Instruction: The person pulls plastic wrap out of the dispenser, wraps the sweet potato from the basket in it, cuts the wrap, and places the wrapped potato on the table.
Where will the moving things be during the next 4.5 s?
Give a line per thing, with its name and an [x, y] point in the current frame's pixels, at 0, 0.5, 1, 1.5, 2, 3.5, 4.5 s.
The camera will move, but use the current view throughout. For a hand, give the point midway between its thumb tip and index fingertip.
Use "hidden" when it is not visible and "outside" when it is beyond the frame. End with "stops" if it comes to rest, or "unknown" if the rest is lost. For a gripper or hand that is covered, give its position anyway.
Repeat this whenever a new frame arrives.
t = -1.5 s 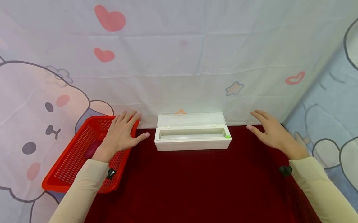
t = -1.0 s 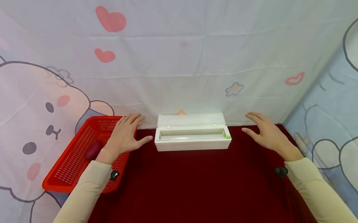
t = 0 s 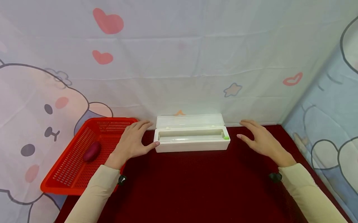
left hand: [155, 132] [156, 134] [157, 135] [158, 136] [159, 138] [160, 140] [160, 141]
right hand: [234, 129] [229, 130] [226, 132] [223, 133] [223, 134] [219, 137] [218, 138]

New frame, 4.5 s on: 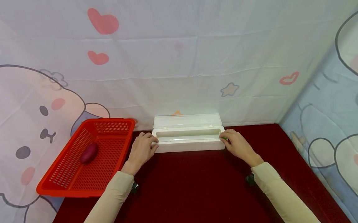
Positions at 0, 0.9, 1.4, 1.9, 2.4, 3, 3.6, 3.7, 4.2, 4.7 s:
left hand: [158, 141] [157, 140] [157, 138] [157, 137] [156, 136] [156, 135] [156, 135] [155, 135] [155, 133] [154, 132]
right hand: [216, 138] [216, 136] [217, 135] [217, 134] [217, 134] [218, 133] [218, 133] [218, 133] [219, 131] [220, 130]

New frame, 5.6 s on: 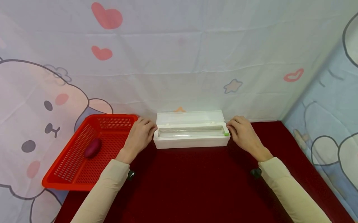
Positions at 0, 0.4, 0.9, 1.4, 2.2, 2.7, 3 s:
left hand: [156, 127] [156, 126] [155, 124] [154, 123] [152, 118] [152, 116] [151, 114]
right hand: [222, 126] [223, 125] [224, 123] [225, 121] [227, 117] [229, 114] [229, 112]

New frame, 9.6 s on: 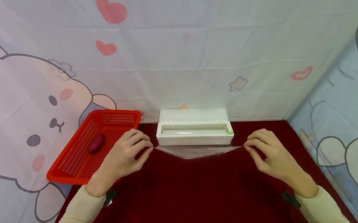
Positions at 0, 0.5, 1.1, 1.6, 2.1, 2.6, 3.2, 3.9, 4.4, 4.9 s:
clear plastic wrap sheet: [196, 146] [196, 149] [196, 156] [196, 161] [196, 163] stops
left hand: [152, 147] [154, 151] [156, 162] [158, 171] [158, 178] [160, 182] [157, 188] [156, 191] [154, 192] [155, 188]
right hand: [240, 146] [236, 150] [233, 165] [233, 178] [232, 185] [231, 187] [229, 188] [228, 192] [229, 192] [227, 185]

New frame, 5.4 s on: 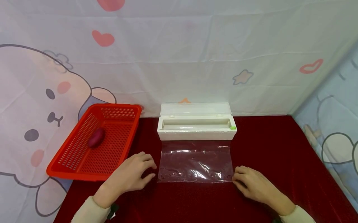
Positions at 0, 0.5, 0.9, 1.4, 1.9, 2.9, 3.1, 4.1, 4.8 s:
left hand: [154, 169] [143, 154] [137, 148] [135, 143] [130, 137] [123, 129] [122, 128] [117, 125] [114, 123]

